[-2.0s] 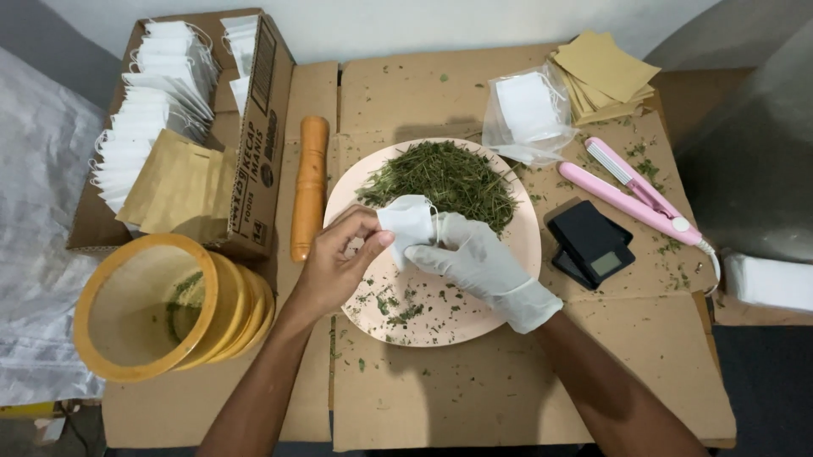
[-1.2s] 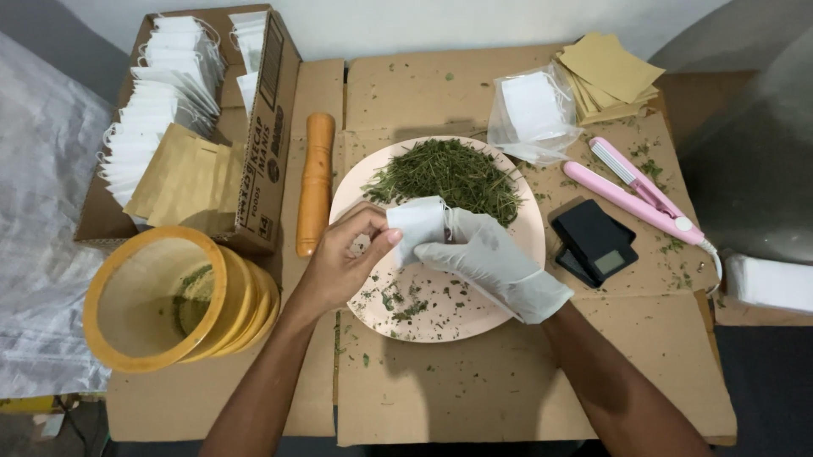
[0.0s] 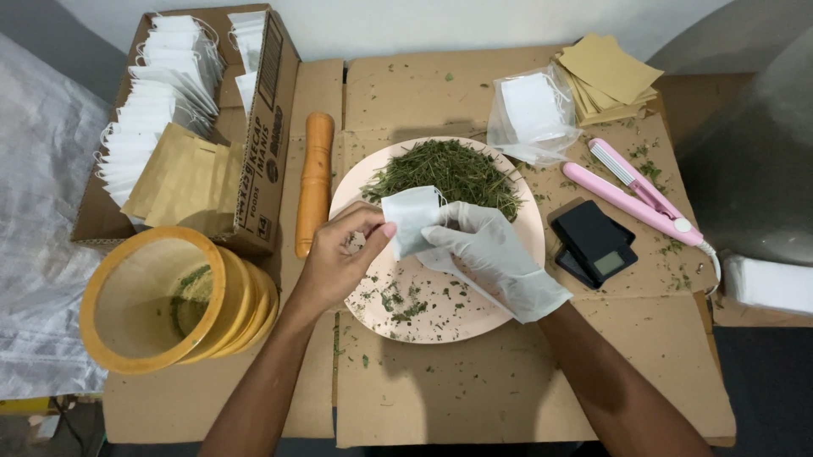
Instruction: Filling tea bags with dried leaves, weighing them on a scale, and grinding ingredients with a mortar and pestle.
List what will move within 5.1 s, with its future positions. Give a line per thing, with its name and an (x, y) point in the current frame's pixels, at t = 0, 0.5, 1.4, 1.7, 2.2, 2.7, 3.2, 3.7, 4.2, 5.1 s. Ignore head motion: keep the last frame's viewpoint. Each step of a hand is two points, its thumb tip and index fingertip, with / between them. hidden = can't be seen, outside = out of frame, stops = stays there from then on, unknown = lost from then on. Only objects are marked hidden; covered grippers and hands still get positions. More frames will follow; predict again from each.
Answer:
white filled tea bag: (412, 220) (409, 231) (395, 221) (401, 227) (408, 217) (417, 227) (419, 225) (419, 227) (415, 234) (515, 196)
left hand: (392, 230)/(395, 229) (400, 241)/(396, 235) (389, 225)/(374, 246) (393, 223)/(385, 240) (395, 237)/(394, 229) (411, 258)/(406, 232) (410, 258)/(413, 228) (407, 253)/(406, 213) (405, 253)/(407, 210) (411, 245)/(410, 208)
right hand: (417, 241)/(419, 227) (411, 244)/(414, 228) (615, 237)/(620, 218) (623, 223)/(628, 205) (427, 230)/(431, 220) (426, 242)/(429, 235) (433, 237)/(437, 224) (435, 238)/(437, 225) (432, 250)/(436, 230) (543, 187)/(549, 184)

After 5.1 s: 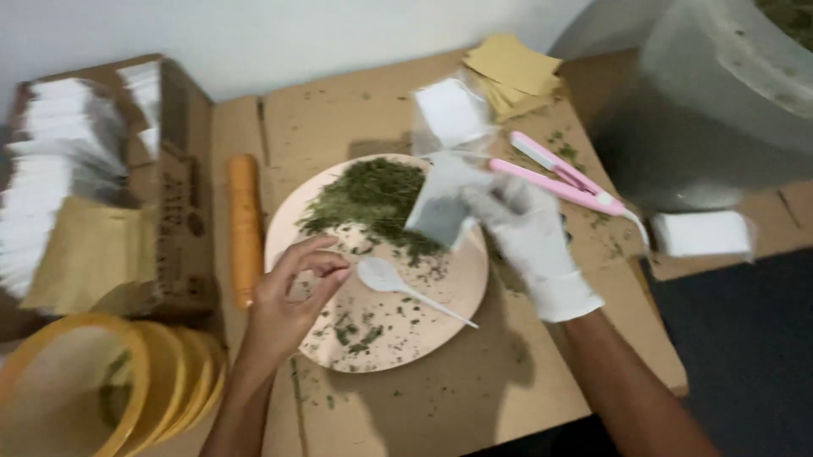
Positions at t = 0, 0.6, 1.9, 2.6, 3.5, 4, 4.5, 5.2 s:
white filled tea bag: (443, 203) (527, 202) (488, 177) outside outside (39, 290) (72, 291) (69, 293)
bunch of brown paper pouches: (91, 258) (91, 258) (91, 258) (91, 258) (116, 270) (116, 246) (115, 222) (115, 222)
left hand: (347, 274)/(337, 238) (327, 264)/(321, 239) (330, 278)/(337, 259) (24, 235)/(9, 219) (41, 296)/(97, 283) (26, 309)/outside (75, 298)/(41, 257) (55, 288)/(44, 273)
right hand: (467, 189)/(473, 185) (579, 181)/(586, 183) (491, 162)/(501, 142) (45, 221)/(27, 192) (20, 188)/(35, 185) (51, 272)/(52, 255) (73, 285)/(77, 263) (93, 302)/(127, 280)

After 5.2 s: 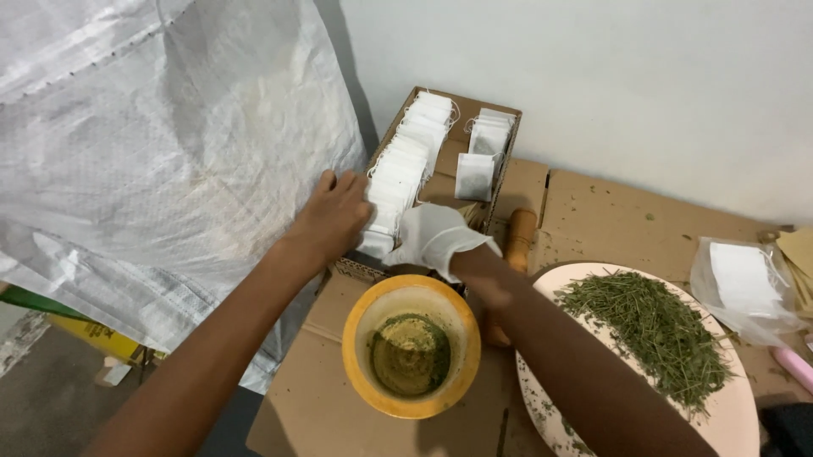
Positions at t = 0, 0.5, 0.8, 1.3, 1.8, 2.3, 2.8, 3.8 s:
bunch of brown paper pouches: (471, 216) (471, 216) (471, 216) (471, 216) (471, 216) (471, 216) (471, 216) (453, 247)
left hand: (355, 230)/(358, 216) (362, 235)/(362, 223) (362, 229)/(359, 216) (359, 224)/(356, 213) (359, 221)/(367, 185) (412, 188)/(410, 167) (400, 182)/(396, 163) (384, 196)/(397, 182)
right hand: (388, 259)/(413, 256) (380, 263)/(406, 249) (374, 257)/(399, 242) (368, 258)/(394, 240) (371, 263)/(401, 248) (368, 241)/(392, 229) (383, 253)/(401, 244) (471, 238)/(475, 222)

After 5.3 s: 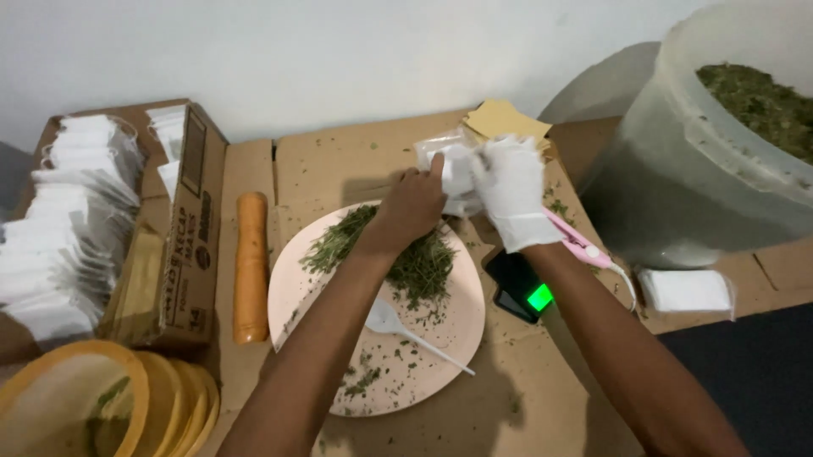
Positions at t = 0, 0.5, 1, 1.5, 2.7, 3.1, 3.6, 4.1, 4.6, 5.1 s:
pink plate of dried leaves: (377, 307) (377, 307) (370, 296) (351, 264) (345, 222) stops
wooden mortar: (102, 406) (102, 406) (102, 406) (102, 406) (102, 406) (108, 429) (164, 430) (382, 345) (467, 324) (545, 302)
white plastic spoon: (404, 330) (404, 330) (392, 318) (370, 284) (360, 244) stops
clear plastic pack of empty tea bags: (453, 171) (449, 173) (451, 178) (445, 158) (458, 172) stops
left hand: (443, 194)/(439, 159) (390, 203)/(395, 172) (332, 407)/(323, 338) (354, 372)/(351, 307) (296, 340)/(296, 287) outside/(16, 355) outside (319, 351)/(297, 283) (514, 441)/(422, 275) (641, 395)/(577, 218)
right hand: (471, 158)/(481, 159) (470, 192)/(479, 186) (456, 279)/(468, 248) (458, 193)/(447, 175) (405, 248)/(405, 238) (165, 372)/(175, 326) (178, 408)/(213, 361) (411, 327)/(424, 315) (521, 303)/(511, 289) (791, 171)/(771, 133)

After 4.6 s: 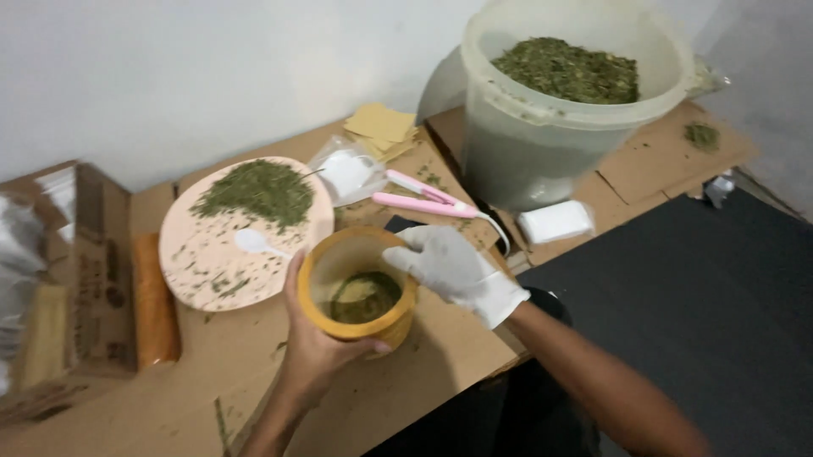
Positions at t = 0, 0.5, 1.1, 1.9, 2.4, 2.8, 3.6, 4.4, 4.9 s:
wooden mortar: (358, 291) (382, 242) (415, 189) (429, 144) (433, 138) (424, 140) (434, 143) (435, 153) (434, 150)
left hand: (389, 359)/(300, 254) (421, 277)/(374, 174) (456, 211)/(390, 134) (468, 168)/(392, 96) (475, 163)/(384, 88) (466, 163)/(382, 89) (476, 171)/(392, 91) (475, 181)/(394, 101) (469, 179)/(397, 105)
right hand: (385, 257)/(385, 252) (509, 112)/(499, 91) (538, 118)/(528, 104) (529, 77)/(532, 67) (476, 39)/(481, 25) (475, 56)/(481, 60) (541, 83)/(544, 71) (515, 134)/(543, 135) (520, 150)/(525, 142)

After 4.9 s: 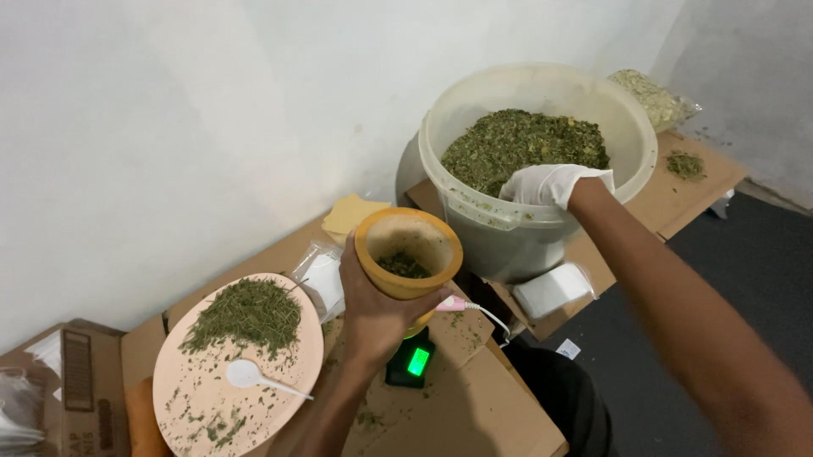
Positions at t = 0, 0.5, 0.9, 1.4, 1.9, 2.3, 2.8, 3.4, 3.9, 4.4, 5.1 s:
wooden mortar: (406, 263) (398, 266) (404, 266) (396, 280) (398, 282) (406, 283) (394, 289) outside outside outside outside
left hand: (444, 299)/(360, 231) (454, 293)/(364, 217) (452, 295)/(353, 215) (450, 314)/(353, 234) (446, 323)/(350, 244) (457, 320)/(356, 238) (446, 332)/(354, 250) outside/(225, 430) outside outside outside/(143, 442)
right hand: (500, 218)/(504, 205) (514, 159)/(519, 140) (381, 262)/(380, 239) (374, 302)/(369, 292) (469, 209)/(469, 202) (492, 180)/(489, 169) (402, 220)/(405, 187) (291, 422)/(274, 378) outside/(226, 435) (241, 448)/(226, 425) (224, 454)/(211, 429)

